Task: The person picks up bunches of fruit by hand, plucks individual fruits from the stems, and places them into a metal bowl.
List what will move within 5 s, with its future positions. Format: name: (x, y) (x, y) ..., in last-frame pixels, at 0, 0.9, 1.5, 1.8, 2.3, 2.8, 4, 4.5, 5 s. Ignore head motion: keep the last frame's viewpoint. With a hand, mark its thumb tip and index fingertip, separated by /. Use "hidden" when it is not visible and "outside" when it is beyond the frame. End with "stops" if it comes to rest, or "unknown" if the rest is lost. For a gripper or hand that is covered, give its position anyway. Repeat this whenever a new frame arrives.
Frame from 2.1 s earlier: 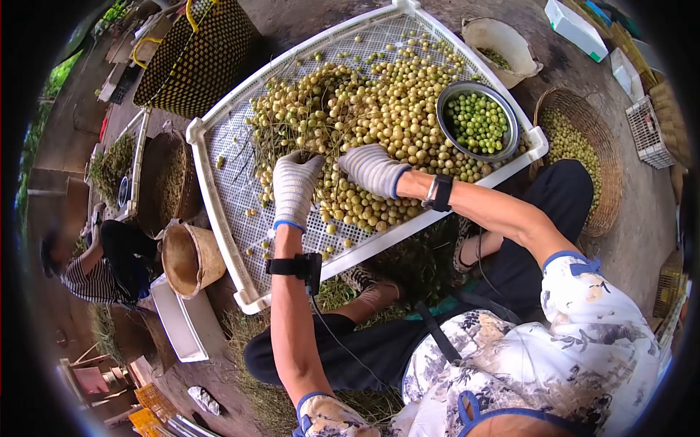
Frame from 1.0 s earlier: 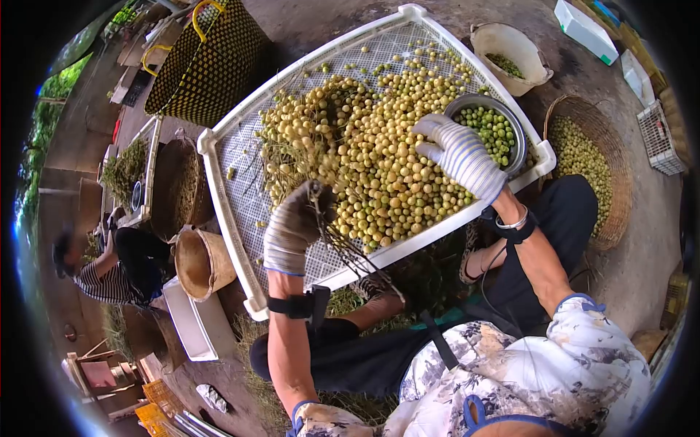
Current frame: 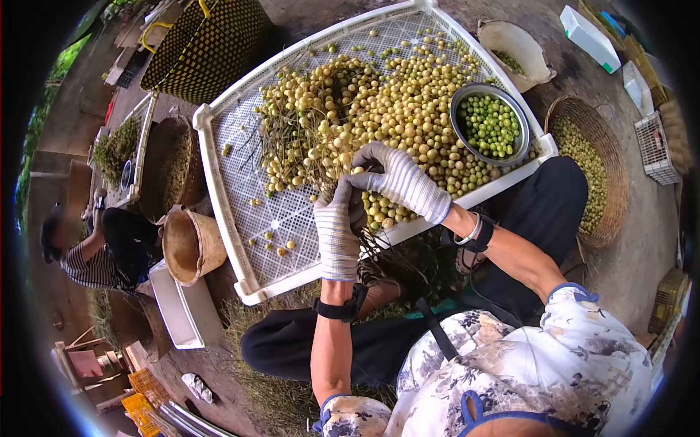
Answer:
left hand: (346, 178)/(352, 193) (343, 187)/(353, 189) (363, 186)/(363, 191) (363, 193)/(362, 194) (362, 193)/(356, 202) (343, 185)/(362, 184) (360, 187)/(356, 194) stops
right hand: (351, 181)/(357, 168) (385, 151)/(373, 161) (362, 175)/(362, 174) (374, 170)/(367, 170) (375, 166)/(370, 166) (377, 164)/(376, 158) (363, 163)/(362, 171) (357, 172)/(361, 169) (362, 167)/(362, 174)

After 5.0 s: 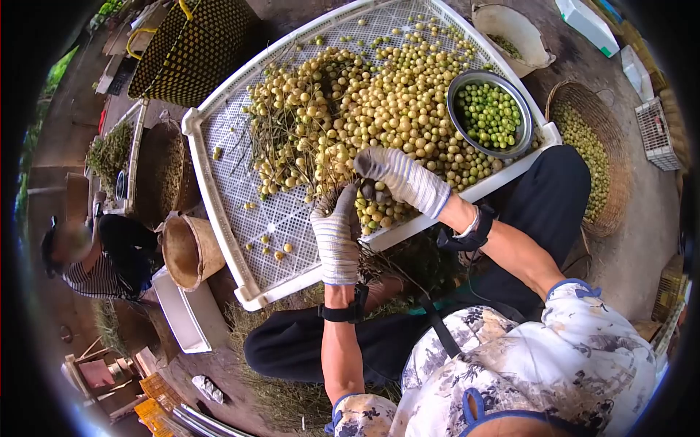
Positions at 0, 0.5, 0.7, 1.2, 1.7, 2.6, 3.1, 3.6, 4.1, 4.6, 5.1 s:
large bunch of yellow fruit on long stems: (337, 184) (323, 178) (325, 180) (330, 182) (319, 190) (312, 180) (318, 177) (327, 175) (334, 176) (332, 187) (331, 179)
left hand: (351, 189)/(351, 192) (333, 189)/(327, 204) (335, 188)/(327, 208) (342, 192)/(336, 214) (328, 199)/(335, 203) (323, 185)/(339, 188) (324, 183)/(326, 180) (332, 185)/(323, 180) (342, 190)/(331, 183) (346, 197)/(334, 178) (344, 189)/(333, 179)
right hand: (355, 167)/(356, 174) (350, 169)/(344, 172) (346, 168)/(343, 172) (347, 167)/(345, 176) (370, 157)/(362, 167) (348, 167)/(352, 160) (343, 132)/(325, 119) (309, 156)/(309, 154) (298, 116)/(295, 108) (338, 187)/(331, 176) (325, 172)/(293, 161)

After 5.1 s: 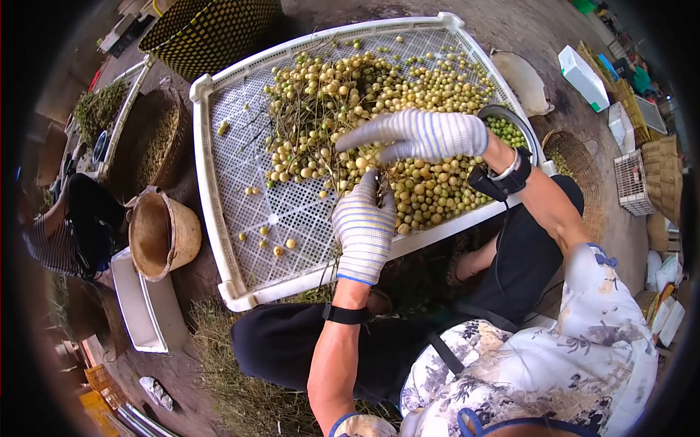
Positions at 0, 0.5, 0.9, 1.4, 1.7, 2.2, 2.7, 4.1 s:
large bunch of yellow fruit on long stems: (369, 173) (373, 177) (379, 174) (384, 178) (385, 178) (390, 172) (386, 179) (378, 173)
left hand: (381, 185)/(369, 173) (382, 185)/(374, 175) (384, 177)/(380, 170) (389, 179)/(383, 175) (388, 178)/(385, 177) (386, 174)/(389, 177) (391, 184)/(390, 182) (379, 171)/(382, 173)
right hand: (381, 159)/(346, 141) (389, 177)/(374, 165) (387, 164)/(379, 153) (395, 168)/(381, 162) (395, 169)/(380, 163) (402, 149)/(386, 146) (399, 177)/(380, 170) (401, 141)/(392, 140)

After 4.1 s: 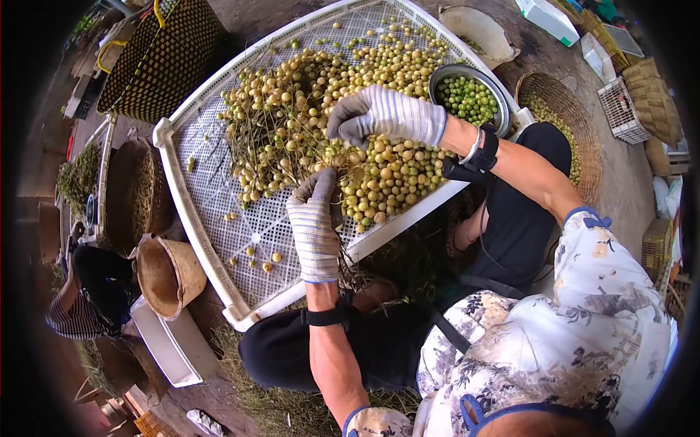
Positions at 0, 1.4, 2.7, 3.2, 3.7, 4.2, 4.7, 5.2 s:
left hand: (327, 174)/(334, 173) (315, 164)/(320, 178) (319, 167)/(324, 170) (319, 166)/(324, 167) (337, 166)/(338, 169) (326, 168)/(331, 170) (335, 167)/(346, 171) (341, 167)/(347, 171)
right hand: (339, 138)/(333, 138) (344, 147)/(339, 152) (352, 126)/(346, 138) (357, 124)/(352, 134) (334, 167)/(338, 153) (347, 110)/(349, 111) (337, 152)/(331, 144) (343, 152)/(330, 149)

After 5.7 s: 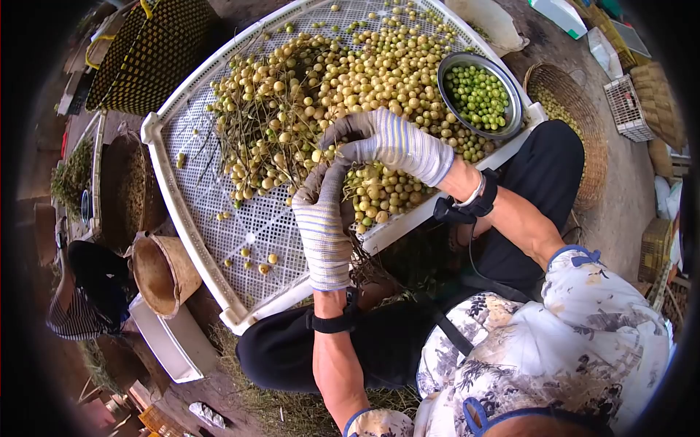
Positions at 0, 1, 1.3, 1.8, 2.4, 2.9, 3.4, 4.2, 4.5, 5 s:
large bunch of yellow fruit on long stems: (334, 180) (341, 178) (343, 180) (341, 189) (334, 193) (335, 202) (333, 204) (331, 217) (338, 231) (249, 400)
left hand: (341, 178)/(341, 167) (347, 168)/(355, 170) (348, 169)/(355, 171) (338, 169)/(345, 166) (318, 164)/(329, 165) (321, 165)/(331, 166) (310, 168)/(321, 167) (309, 181)/(322, 180) (319, 193)/(328, 199) (169, 429)/(145, 396)
right hand: (337, 156)/(324, 146) (355, 125)/(332, 110) (349, 127)/(340, 121) (354, 138)/(340, 143) (368, 143)/(348, 151) (380, 129)/(368, 124) (358, 196)/(347, 197) (379, 137)/(360, 147) (349, 119)/(342, 140) (349, 82)/(337, 63)

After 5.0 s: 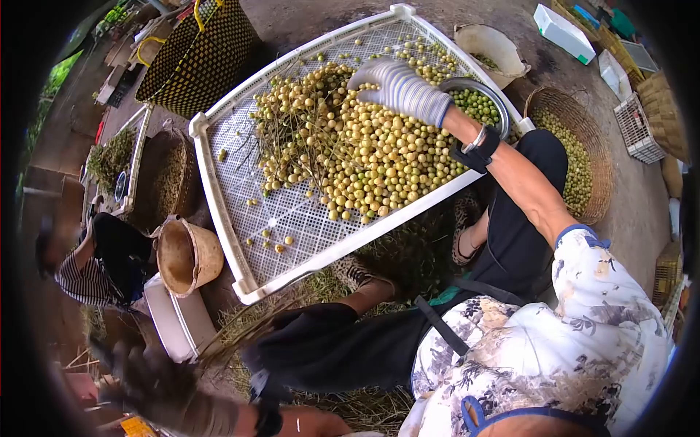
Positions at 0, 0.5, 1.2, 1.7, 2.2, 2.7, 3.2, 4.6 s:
small twig with a few yellow fruits: hidden hidden (334, 136) (350, 195) (350, 196) (353, 198) (372, 224) hidden
left hand: (150, 340)/(141, 312) (260, 427)/(252, 431) (332, 165)/(358, 158) (331, 168)/(340, 161) (331, 175)/(339, 171) (343, 181)/(350, 178) (360, 184)/(371, 187) (244, 408)/(220, 410)
right hand: (359, 97)/(352, 83) (341, 124)/(340, 117) (347, 132)/(340, 117) (370, 204)/(355, 198) (366, 208)/(351, 195) (382, 168)/(373, 167) (382, 143)/(370, 155) (358, 175)/(353, 169)

